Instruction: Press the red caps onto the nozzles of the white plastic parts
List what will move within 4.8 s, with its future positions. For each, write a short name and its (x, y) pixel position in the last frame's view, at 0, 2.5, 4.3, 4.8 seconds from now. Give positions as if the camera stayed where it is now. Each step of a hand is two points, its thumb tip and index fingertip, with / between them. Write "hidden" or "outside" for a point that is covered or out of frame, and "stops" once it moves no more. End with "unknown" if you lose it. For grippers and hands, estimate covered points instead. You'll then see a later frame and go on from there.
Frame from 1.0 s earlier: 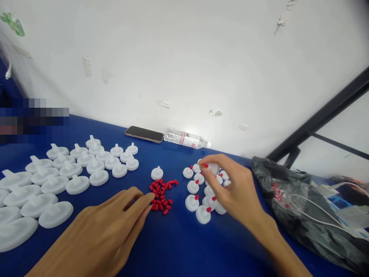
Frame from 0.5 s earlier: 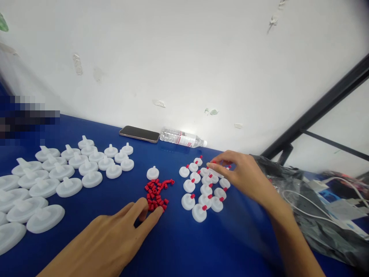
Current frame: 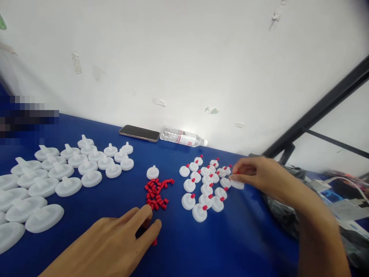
white plastic part with red cap: (237, 183) (231, 197) stops
white plastic nozzle part: (153, 173) (159, 216) (160, 218) (158, 210)
small red cap: (155, 242) (142, 214) (140, 219) (137, 211)
left hand: (130, 233)/(153, 230) (127, 216)/(145, 218) (126, 222)/(142, 216) (121, 214)/(128, 230)
right hand: (230, 175)/(235, 178) (127, 222)/(141, 206) (113, 269)/(135, 208) (133, 229)/(133, 195)

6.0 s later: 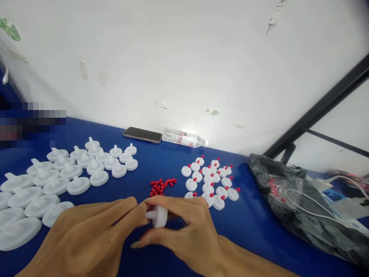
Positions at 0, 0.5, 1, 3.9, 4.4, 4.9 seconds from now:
white plastic nozzle part: (159, 216) (164, 205) (161, 202) (154, 218) (149, 214) (150, 213)
small red cap: (145, 210) (146, 204) (147, 202) hidden hidden hidden
left hand: (119, 214)/(144, 219) (140, 208)/(149, 207) (138, 212)/(144, 197) unknown
right hand: (123, 250)/(133, 211) (135, 229)/(141, 192) (142, 216)/(141, 193) (146, 226)/(141, 205) (136, 221)/(134, 196) (134, 223)/(135, 200)

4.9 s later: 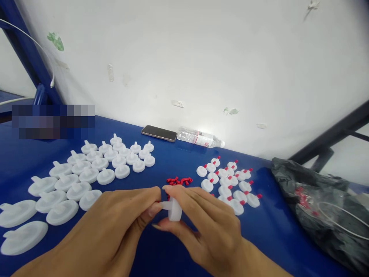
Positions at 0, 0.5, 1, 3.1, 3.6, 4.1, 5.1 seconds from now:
white plastic nozzle part: (174, 209) (211, 168) (201, 172) (199, 177) stops
white plastic nozzle part: (91, 200) (91, 200) (91, 200) (91, 200) (128, 202) (147, 203) (168, 220)
left hand: (147, 209)/(159, 202) (162, 201)/(162, 199) (144, 202)/(158, 211) unknown
right hand: (158, 217)/(159, 195) (199, 166)/(198, 167) (197, 168)/(195, 171) (172, 207)/(172, 209) (173, 206)/(173, 208) (177, 200)/(172, 208) (159, 249)/(156, 192)

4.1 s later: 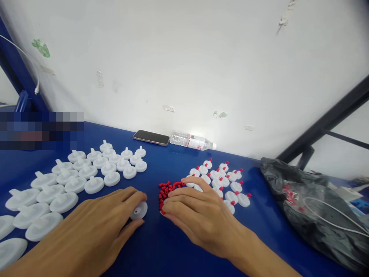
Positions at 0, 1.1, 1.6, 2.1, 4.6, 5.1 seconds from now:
white plastic nozzle part: (138, 210) (156, 226) (163, 240) (167, 210) (173, 216) (170, 221)
small red cap: (163, 212) hidden (165, 253) hidden hidden hidden
left hand: (133, 208)/(143, 202) (149, 227)/(160, 213) unknown
right hand: (167, 205)/(163, 213) (146, 256)/(146, 198) outside/(154, 254) (153, 262)/(155, 208) (154, 226)/(160, 205) (152, 230)/(158, 206)

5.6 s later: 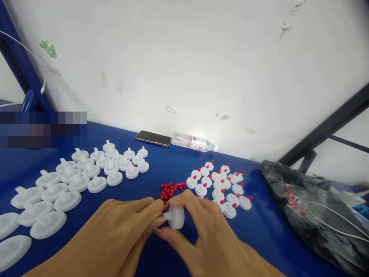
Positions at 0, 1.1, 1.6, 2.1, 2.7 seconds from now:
white plastic nozzle part: (175, 217) (192, 231) stops
white plastic nozzle part: (97, 184) hidden (125, 210) (135, 205) (156, 213)
right hand: (152, 230)/(163, 212) (178, 208)/(180, 214) (182, 205)/(179, 212) (181, 203)/(180, 213) (172, 202)/(169, 206)

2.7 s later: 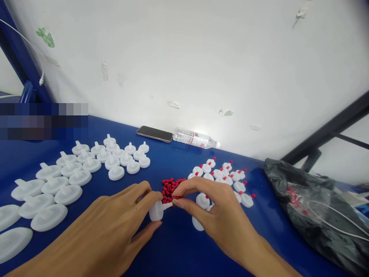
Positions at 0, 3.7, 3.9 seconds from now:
white plastic nozzle part: (157, 209) (190, 224) (190, 224)
white plastic nozzle part: (49, 217) (139, 217) (147, 206)
small red cap: (175, 202) (195, 220) (195, 220)
left hand: (155, 206)/(158, 203) (121, 216)/(137, 200) (130, 212)/(146, 194)
right hand: (174, 198)/(171, 202) (190, 185)/(189, 190) (190, 185)/(189, 190)

